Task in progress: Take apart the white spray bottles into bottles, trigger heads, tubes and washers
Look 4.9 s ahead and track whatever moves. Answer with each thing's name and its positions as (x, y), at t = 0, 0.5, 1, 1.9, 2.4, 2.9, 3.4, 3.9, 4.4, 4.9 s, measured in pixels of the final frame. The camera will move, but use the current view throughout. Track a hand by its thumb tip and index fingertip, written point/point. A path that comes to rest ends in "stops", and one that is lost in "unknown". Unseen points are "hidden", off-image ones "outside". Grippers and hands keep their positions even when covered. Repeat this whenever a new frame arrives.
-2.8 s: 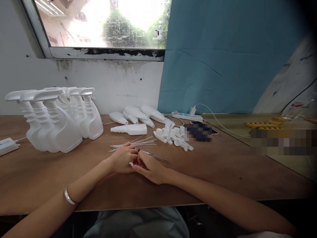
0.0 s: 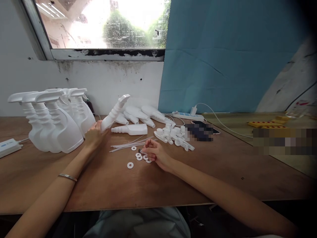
white plastic bottle: (108, 121) (118, 123) (124, 126) (126, 130) (125, 126) (125, 128) (125, 129) (124, 127) (125, 128) (125, 131)
white trigger spray head: (123, 100) (149, 135) (160, 136) (162, 135) (163, 134) (161, 135) (160, 135) (160, 136) (158, 137) (156, 140)
left hand: (109, 128)/(103, 123) (107, 129)/(112, 122) (115, 132)/(121, 128) (116, 133)/(113, 119) (110, 128)/(115, 122) (109, 123)/(112, 119) (108, 124)/(113, 125) (110, 128)/(109, 126) (108, 124)/(103, 128) (113, 128)/(111, 127)
right hand: (143, 151)/(148, 146) (155, 136)/(153, 137) (153, 135)/(153, 134) (152, 135)/(153, 134) (155, 134)/(155, 134) (153, 134)/(153, 135) (151, 137)/(152, 135) (152, 136)/(152, 136) (150, 137)/(149, 137) (146, 145)/(148, 137)

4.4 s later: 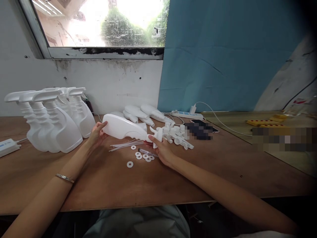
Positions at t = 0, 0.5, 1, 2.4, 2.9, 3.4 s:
white plastic bottle: (124, 128) (124, 130) (119, 126) (131, 121) stops
white trigger spray head: (158, 136) (155, 139) (155, 138) (141, 194) (138, 180) (140, 159)
thin white dip tube: hidden hidden (147, 134) (116, 144) (122, 135) (138, 126)
left hand: (107, 123)/(102, 127) (112, 127)/(110, 126) (106, 125)/(102, 124) (126, 119)/(117, 119) (124, 128)/(121, 122) (136, 155)/(146, 145)
right hand: (150, 136)/(149, 136) (145, 144)/(148, 136) (149, 141)/(151, 137) (139, 184)/(138, 182) (137, 172)/(135, 170) (138, 166)/(137, 151)

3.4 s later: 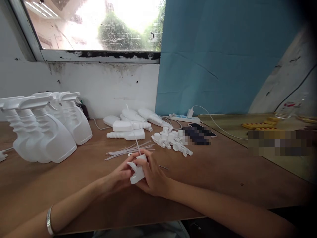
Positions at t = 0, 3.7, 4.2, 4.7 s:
white trigger spray head: (138, 171) (127, 145) (129, 149) (129, 148)
clear-handled screwdriver: hidden (144, 137) (141, 138) (137, 140)
left hand: (133, 168)/(144, 155) (131, 148)/(130, 144) (132, 151)/(136, 145) (133, 149)/(137, 144)
right hand: (135, 178)/(134, 162) (144, 138)/(145, 139) unknown

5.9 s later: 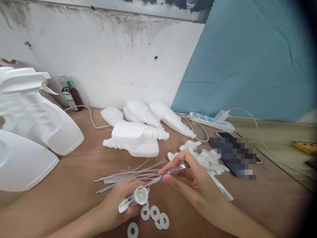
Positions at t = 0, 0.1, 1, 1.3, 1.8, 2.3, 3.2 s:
white trigger spray head: (135, 198) (136, 198) (136, 203) (137, 205) (137, 210) (139, 191) (183, 142)
white ring washer: (141, 195) (142, 196) (142, 202) (144, 205) hidden hidden (136, 187)
clear-handled screwdriver: (166, 175) (166, 175) (160, 178) (161, 180) (162, 185) (166, 193) (165, 203)
left hand: (140, 201)/(147, 196) (140, 202)/(147, 198) (138, 211)/(151, 201) (137, 212)/(151, 203) (137, 211)/(153, 195) (133, 197)/(148, 189) (195, 150)/(193, 143)
right hand: (168, 173)/(175, 172) (168, 174)/(175, 173) (161, 174)/(168, 169) (161, 174)/(169, 167) (164, 182)/(167, 173) (166, 188)/(168, 173) (165, 207)/(173, 201)

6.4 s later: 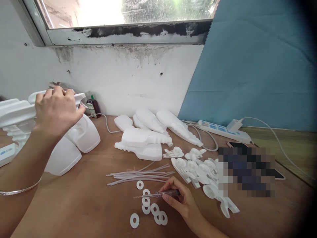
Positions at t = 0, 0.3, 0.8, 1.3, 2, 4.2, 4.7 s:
clear-handled screwdriver: (158, 195) (158, 195) (155, 196) (150, 197) stops
white plastic bottle: (84, 132) (83, 133) (111, 151) (138, 169) (152, 174) (153, 189) (154, 188)
white trigger spray head: (73, 100) (79, 103) (84, 115) (89, 127) (108, 152) (104, 158) (105, 157)
left hand: (82, 106)/(71, 98) (86, 107)/(79, 101) unknown
right hand: (164, 193)/(166, 194) (162, 195)/(165, 193) (164, 198)/(161, 194) (165, 201)/(162, 179) (175, 185)/(172, 168) (161, 200)/(164, 179) (165, 195)/(169, 178)

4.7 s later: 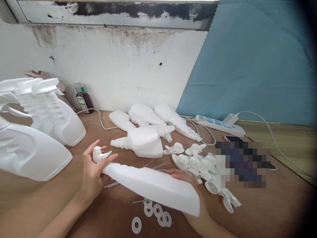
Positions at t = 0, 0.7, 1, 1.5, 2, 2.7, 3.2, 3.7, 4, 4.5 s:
white plastic bottle: (156, 187) (156, 176) (157, 174) (157, 175) (158, 175) (159, 175) (160, 189) (176, 133) (184, 108) (152, 110)
white trigger spray head: (100, 157) (103, 156) (110, 151) (108, 155) (104, 160) (106, 160) (107, 159) (95, 154) (94, 155) (91, 154)
thin white dip tube: hidden hidden hidden hidden hidden hidden hidden (119, 131) (119, 127) (117, 123)
left hand: (111, 163)/(116, 157) (109, 160)/(110, 158) (111, 160)/(117, 155) (110, 161)/(112, 158) (113, 166)/(108, 152) (116, 162)/(111, 149) (114, 157)/(113, 150) (96, 146)/(98, 149) (94, 146)/(96, 149) (90, 145)/(93, 147)
right hand: (170, 196)/(174, 178) (170, 189)/(174, 172) (170, 188)/(175, 171) (171, 188)/(176, 171) (174, 190)/(179, 169) (172, 189)/(177, 172) (173, 200)/(180, 184) unknown

